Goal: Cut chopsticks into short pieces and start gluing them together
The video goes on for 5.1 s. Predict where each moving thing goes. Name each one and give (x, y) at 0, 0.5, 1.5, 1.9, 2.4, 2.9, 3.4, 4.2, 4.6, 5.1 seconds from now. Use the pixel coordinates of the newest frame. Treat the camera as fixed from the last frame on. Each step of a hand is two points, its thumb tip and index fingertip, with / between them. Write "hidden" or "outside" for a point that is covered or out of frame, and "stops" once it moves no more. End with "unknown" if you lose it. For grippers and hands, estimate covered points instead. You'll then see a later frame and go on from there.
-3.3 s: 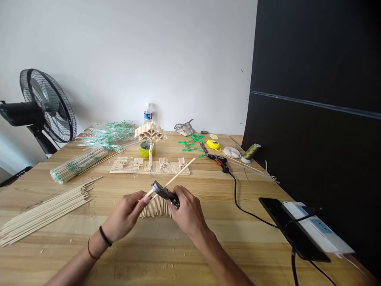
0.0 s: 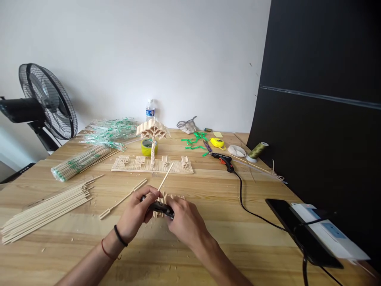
grey hand cutter: (159, 207) (159, 206) (193, 186) (190, 185) (188, 186) (193, 183) (201, 185) (198, 187) (193, 188) (192, 188)
wooden measuring stick with forked ends: (123, 199) (123, 199) (123, 199) (123, 199) (132, 189) (143, 193) (159, 203) (158, 207) (153, 209) (155, 208)
wooden chopstick: (163, 182) (148, 182) (181, 192) (178, 194) (176, 197) (177, 190) (182, 189) (177, 192) (174, 194) (173, 195)
left hand: (161, 190)/(160, 199) (148, 182)/(150, 192) (155, 204)/(160, 187) (155, 213)/(157, 197) (137, 185)/(134, 185) (146, 191)/(143, 193) (161, 204)/(160, 206) (164, 208)/(164, 208) stops
right hand: (172, 214)/(164, 205) (171, 211)/(167, 208) (177, 187)/(180, 196) (175, 188)/(178, 198) (175, 187)/(178, 193) (176, 188)/(176, 190) (180, 188)/(181, 190) (177, 188)/(181, 194) (173, 192)/(176, 192) (170, 197)/(172, 191)

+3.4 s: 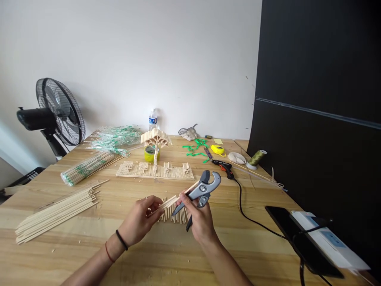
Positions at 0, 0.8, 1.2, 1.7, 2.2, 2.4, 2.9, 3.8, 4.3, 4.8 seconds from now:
grey hand cutter: (201, 191) (198, 193) (194, 194) (192, 194) (183, 207) (182, 199) (173, 206) (172, 204) (175, 198) (161, 212)
wooden measuring stick with forked ends: (162, 207) (161, 210) (157, 212) (159, 211) (152, 199) (152, 199) (156, 207) (156, 209) (133, 186) (122, 198)
wooden chopstick: (183, 195) (179, 197) (175, 199) (174, 200) (165, 187) (165, 187) (177, 199) (176, 199) (171, 194) (157, 199)
left hand: (163, 208)/(162, 211) (166, 213)/(166, 212) (166, 211)/(167, 211) (167, 211)/(167, 213) (156, 199)/(154, 209) (154, 199)/(153, 208) (159, 208)/(162, 213) (161, 209)/(157, 220) (139, 184)/(137, 189) (157, 196)/(162, 202)
right hand: (181, 193)/(183, 196) (179, 194)/(183, 199) (175, 198)/(178, 197) (172, 202)/(174, 197) (177, 206)/(173, 199) (183, 202)/(177, 193) (180, 207)/(172, 194) (179, 204)/(174, 204) (178, 202)/(181, 209) (169, 217)/(165, 213)

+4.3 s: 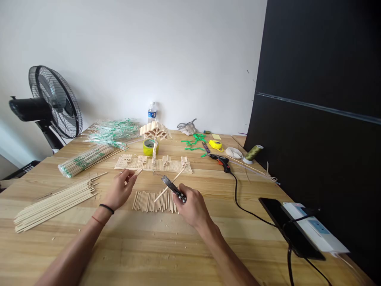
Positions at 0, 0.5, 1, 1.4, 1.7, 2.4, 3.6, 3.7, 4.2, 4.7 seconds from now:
grey hand cutter: (174, 189) (159, 203) (159, 205) (177, 192) (181, 189) (194, 182) (189, 181) (190, 181) (191, 180) (184, 184)
wooden measuring stick with forked ends: (132, 177) (121, 189) (121, 189) (121, 189) (121, 189) (121, 189) (130, 183) (133, 182) (154, 196) (152, 199)
wooden chopstick: (169, 185) (156, 190) (153, 186) (163, 193) (165, 196) (177, 187) (175, 190) (174, 188) (171, 189) (167, 192)
left hand: (138, 175)/(136, 180) (156, 186)/(161, 192) (154, 186)/(154, 198) (164, 197)/(160, 210) (167, 204)/(168, 212) (158, 239)/(169, 221) (131, 181)/(131, 183) (136, 180)/(135, 182) (157, 196)/(156, 199) (157, 198)/(158, 200)
right hand: (176, 193)/(179, 200) (167, 208)/(163, 203) (170, 209)/(166, 208) (163, 198)/(162, 203) (166, 196)/(164, 199) (178, 184)/(178, 188) (177, 186)/(179, 188) (177, 185)/(178, 187) (177, 184)/(177, 186) (170, 191)/(177, 188)

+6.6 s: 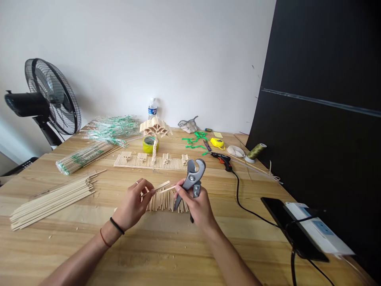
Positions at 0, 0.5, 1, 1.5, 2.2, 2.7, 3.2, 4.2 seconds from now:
grey hand cutter: (192, 180) (186, 179) (189, 175) (181, 187) (210, 175) (213, 176) (207, 174) (182, 189)
wooden measuring stick with forked ends: (150, 192) (134, 181) (57, 208) (95, 201) (150, 193) (151, 194) (150, 195) (145, 186)
wooden chopstick: hidden hidden (70, 200) (112, 195) (179, 184) (181, 182) (178, 184) (170, 171)
left hand: (154, 189)/(153, 194) (139, 179)/(138, 181) (65, 208)/(55, 212) (102, 202)/(91, 212) (156, 193)/(153, 200) (153, 198)/(150, 210) (152, 198)/(151, 209) (149, 187)/(141, 200)
right hand: (177, 185)/(178, 187) (185, 187)/(185, 190) (185, 182)/(189, 193) (169, 197)/(163, 192) (197, 173)/(196, 177) (196, 175)/(196, 176) (190, 177)/(191, 178) (181, 189)/(176, 183)

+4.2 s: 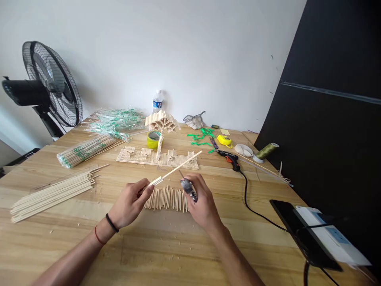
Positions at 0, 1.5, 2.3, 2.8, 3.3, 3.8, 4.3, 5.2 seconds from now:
grey hand cutter: (189, 188) (172, 194) (155, 207) (160, 202) (193, 184) (190, 185) (188, 185) (187, 184)
wooden measuring stick with forked ends: (150, 185) (137, 172) (124, 190) stops
wooden chopstick: (176, 169) (176, 181) (161, 184) (152, 172) (177, 193) (176, 194) (175, 195) (174, 197)
left hand: (153, 185)/(144, 199) (140, 173)/(139, 179) (159, 191)/(156, 201) (150, 182)/(148, 190) (154, 197)/(158, 194) (143, 192)/(150, 180) (139, 202)/(150, 184) (142, 204)/(152, 186)
right hand: (187, 188)/(182, 182) (177, 197)/(176, 199) (162, 209)/(163, 205) (165, 205)/(165, 209) (178, 185)/(179, 193) (177, 185)/(178, 193) stops

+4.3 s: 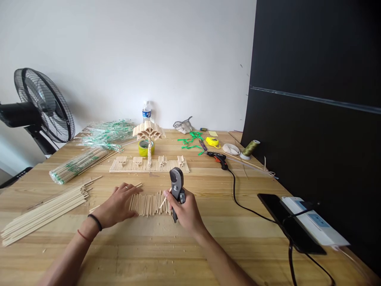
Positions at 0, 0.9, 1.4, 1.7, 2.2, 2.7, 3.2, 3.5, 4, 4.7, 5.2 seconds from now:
grey hand cutter: (177, 188) (176, 188) (174, 189) (177, 187) (187, 185) (187, 187) (187, 189) (183, 192) (195, 184) (192, 186) (177, 192)
wooden measuring stick with forked ends: (113, 198) (113, 198) (113, 198) (121, 195) (148, 203) (139, 202) (144, 203) (143, 202) (139, 204) (138, 203) (130, 199)
wooden chopstick: (165, 199) (164, 201) (164, 202) (165, 200) (170, 191) (171, 193) (170, 193) (167, 196) (168, 194) (167, 194) (160, 187)
left hand: (134, 211)/(143, 192) (137, 213)/(145, 193) (137, 196)/(140, 187) (128, 190)/(127, 192) (154, 203)/(153, 206) (154, 204)/(156, 205) (160, 210)/(160, 209) (159, 205)/(159, 216) (155, 205)/(153, 215) (153, 203)/(147, 219) (144, 198)/(141, 213)
right hand: (165, 190)/(168, 198) (165, 191)/(166, 198) (164, 192)/(167, 201) (166, 190)/(167, 197) (171, 186)/(173, 188) (170, 189)/(172, 193) (170, 189)/(175, 194) (165, 196)/(165, 201) (178, 185)/(180, 187) (173, 188)/(174, 194) (176, 192)/(170, 182)

